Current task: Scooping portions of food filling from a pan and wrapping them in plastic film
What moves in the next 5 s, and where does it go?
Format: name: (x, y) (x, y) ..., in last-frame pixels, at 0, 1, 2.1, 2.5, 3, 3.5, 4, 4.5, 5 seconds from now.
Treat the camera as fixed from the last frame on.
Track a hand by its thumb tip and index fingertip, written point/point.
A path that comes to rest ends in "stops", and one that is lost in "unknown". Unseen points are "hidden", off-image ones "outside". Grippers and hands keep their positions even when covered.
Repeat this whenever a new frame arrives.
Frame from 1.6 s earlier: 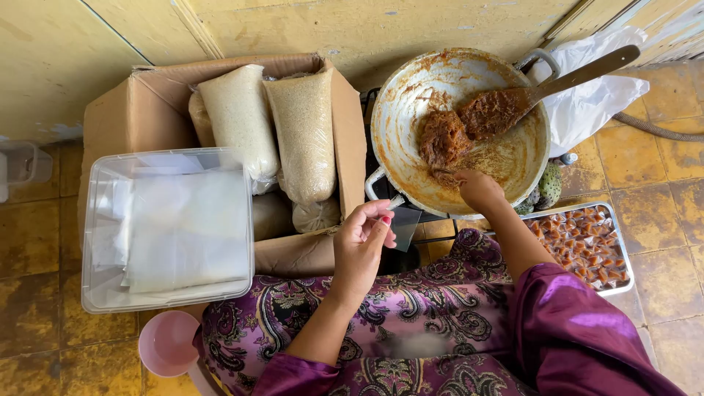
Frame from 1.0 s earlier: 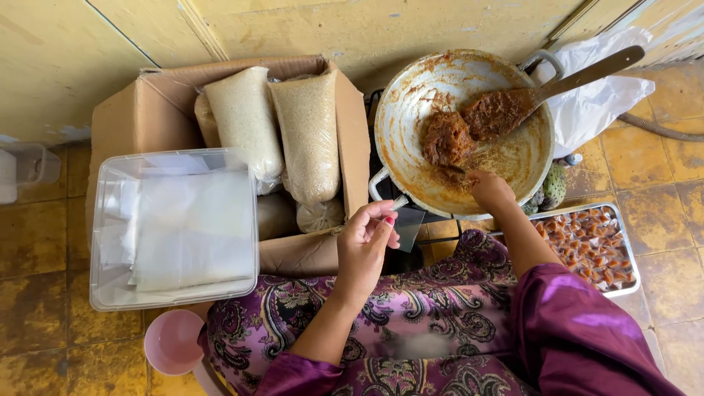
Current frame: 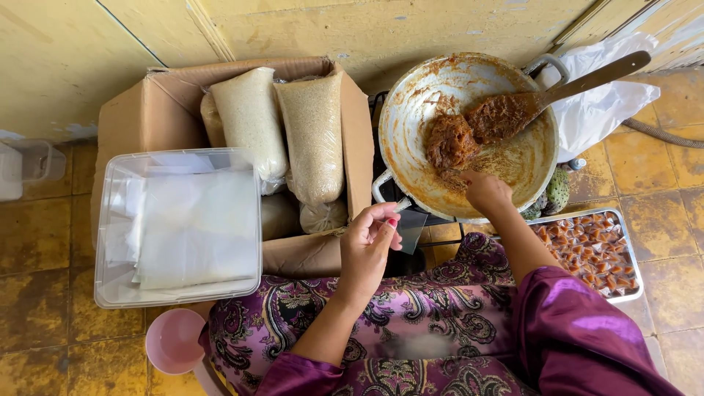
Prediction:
metal spoon: (462, 179) (450, 181) (461, 160) (442, 217) (447, 230) (449, 233) (501, 169) (487, 180) (505, 202)
small clear plastic wrapper: (409, 230) (401, 220) (397, 211) (402, 214) (415, 223) (420, 225) (400, 208) (413, 208) (433, 222)
left hand: (392, 221)/(395, 206) (386, 223)/(399, 207) (389, 218)/(390, 190) (404, 229)/(397, 189) (408, 243)/(403, 201) (410, 241)/(404, 203) (393, 223)/(380, 191) (396, 215)/(384, 188) (415, 224)/(418, 207)
right hand: (471, 182)/(463, 180) (461, 185)/(451, 182) (481, 182)/(469, 164) (463, 240)/(451, 220) (460, 253)/(455, 239) (460, 251)/(453, 237) (503, 202)/(504, 182) (489, 192)/(492, 187) (448, 234)/(443, 220)

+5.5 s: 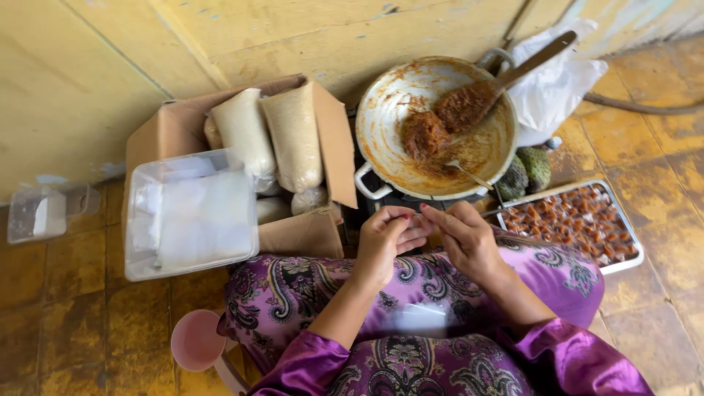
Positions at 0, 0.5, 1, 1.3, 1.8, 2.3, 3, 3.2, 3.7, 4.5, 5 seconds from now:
small clear plastic wrapper: (418, 220) (447, 238) (467, 230) (478, 237) (486, 251) (493, 261) (471, 256) (474, 260) (464, 233) (472, 230) (479, 241)
left hand: (407, 217)/(412, 212) (447, 248)/(448, 224) (463, 236)/(461, 216) (474, 248)/(473, 225) (479, 253)/(484, 235) (490, 274)/(494, 252) (465, 242)/(474, 236) (468, 244)/(474, 239) (453, 225)/(457, 215) (468, 236)/(468, 226) (476, 252)/(472, 244)
right hand: (439, 225)/(423, 210) (465, 253)/(457, 202) (477, 244)/(480, 242) (494, 250)/(507, 236) (522, 253)/(459, 205) (511, 263)/(479, 212) (481, 242)/(479, 249) (483, 239)/(483, 249) (477, 245)/(476, 224) (480, 235)/(479, 226) (490, 256)/(489, 247)

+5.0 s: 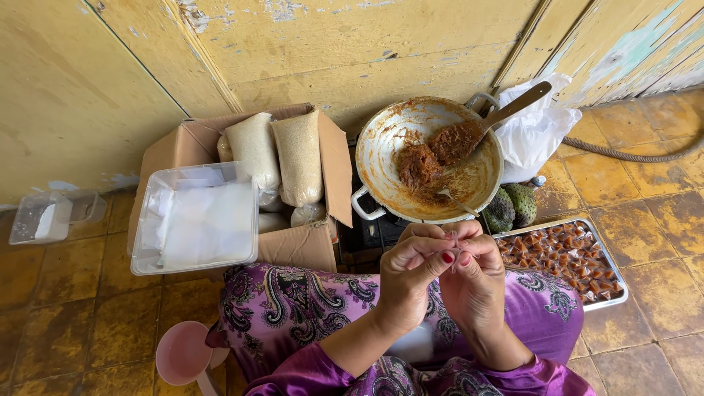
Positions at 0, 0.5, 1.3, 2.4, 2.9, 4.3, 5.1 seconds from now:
small clear plastic wrapper: (454, 246) (449, 242) (452, 248) (447, 237) (436, 226) (539, 245) hidden
left hand: (451, 257)/(448, 249) (418, 239)/(435, 241) (446, 259)/(447, 243) (445, 246)/(444, 239) (430, 233)/(426, 229) (406, 254)/(411, 237) (348, 258)/(359, 259)
right hand: (463, 260)/(463, 252) (461, 247)/(459, 245) (462, 260)/(464, 255) (453, 247)/(453, 239) (441, 233)/(439, 219) (561, 249)/(558, 246) outside/(699, 383)

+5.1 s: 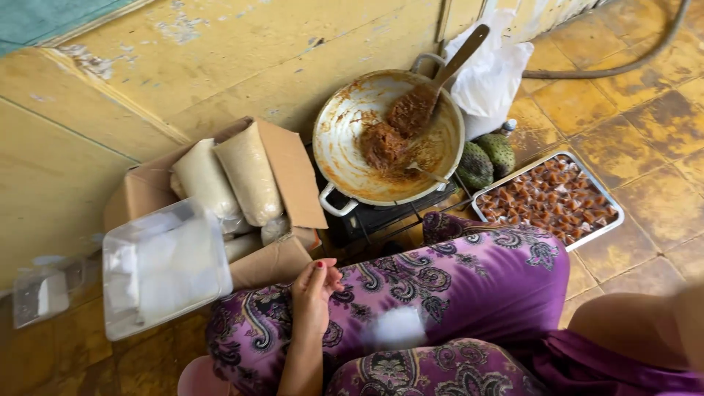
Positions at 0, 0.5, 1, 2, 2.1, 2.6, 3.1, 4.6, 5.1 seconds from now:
metal spoon: (433, 176) (433, 176) (433, 176) (433, 176) (433, 176) (433, 176) (429, 177) (405, 166) (402, 171)
small clear plastic wrapper: hidden hidden hidden (396, 337) (397, 336) (365, 286) (343, 215) (330, 202) (334, 203)
left hand: (322, 266)/(333, 264) (327, 264)/(335, 258) (395, 332)/(394, 299) (393, 322)/(382, 326) (392, 319)/(380, 326) (358, 288)/(364, 288) (339, 212)/(328, 187) (321, 204)/(322, 190) (324, 205)/(324, 192)

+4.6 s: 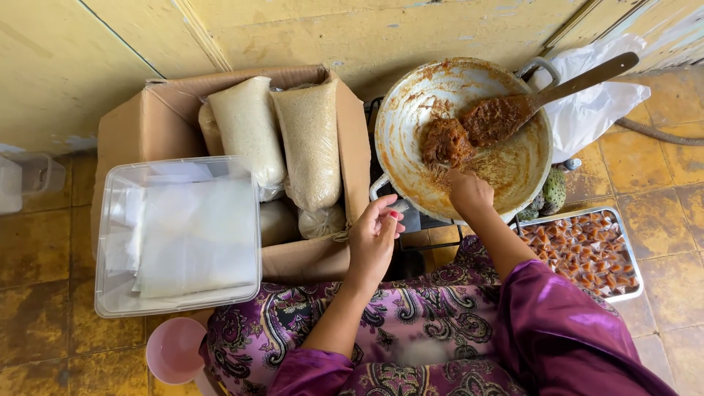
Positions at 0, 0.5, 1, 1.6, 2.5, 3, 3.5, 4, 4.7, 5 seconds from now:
left hand: (392, 214)/(395, 197) (393, 216)/(396, 199) (393, 216)/(397, 198) (393, 214)/(396, 198) (395, 216)/(398, 200) (394, 215)/(398, 199) (395, 216)/(399, 200) (396, 219)/(401, 201) (399, 222)/(408, 206) (398, 221)/(407, 206)

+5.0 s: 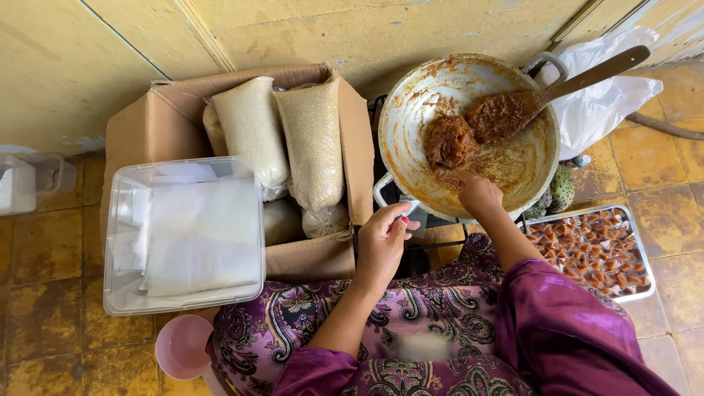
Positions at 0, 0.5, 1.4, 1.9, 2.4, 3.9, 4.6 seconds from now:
metal spoon: (451, 175) (452, 177) (452, 182) (448, 179) (449, 182) (457, 208) (455, 224)
left hand: (403, 220)/(412, 206) (402, 220)/(412, 205) (401, 221)/(412, 206) (402, 219)/(413, 206) (401, 220)/(412, 205) (412, 220)/(406, 184) (418, 231)/(409, 189)
right hand: (464, 183)/(455, 178) (463, 181)/(455, 179) (467, 189)/(455, 188) (459, 187)/(450, 183) (460, 195)/(451, 191) (479, 240)/(466, 218) (466, 250)/(462, 232)

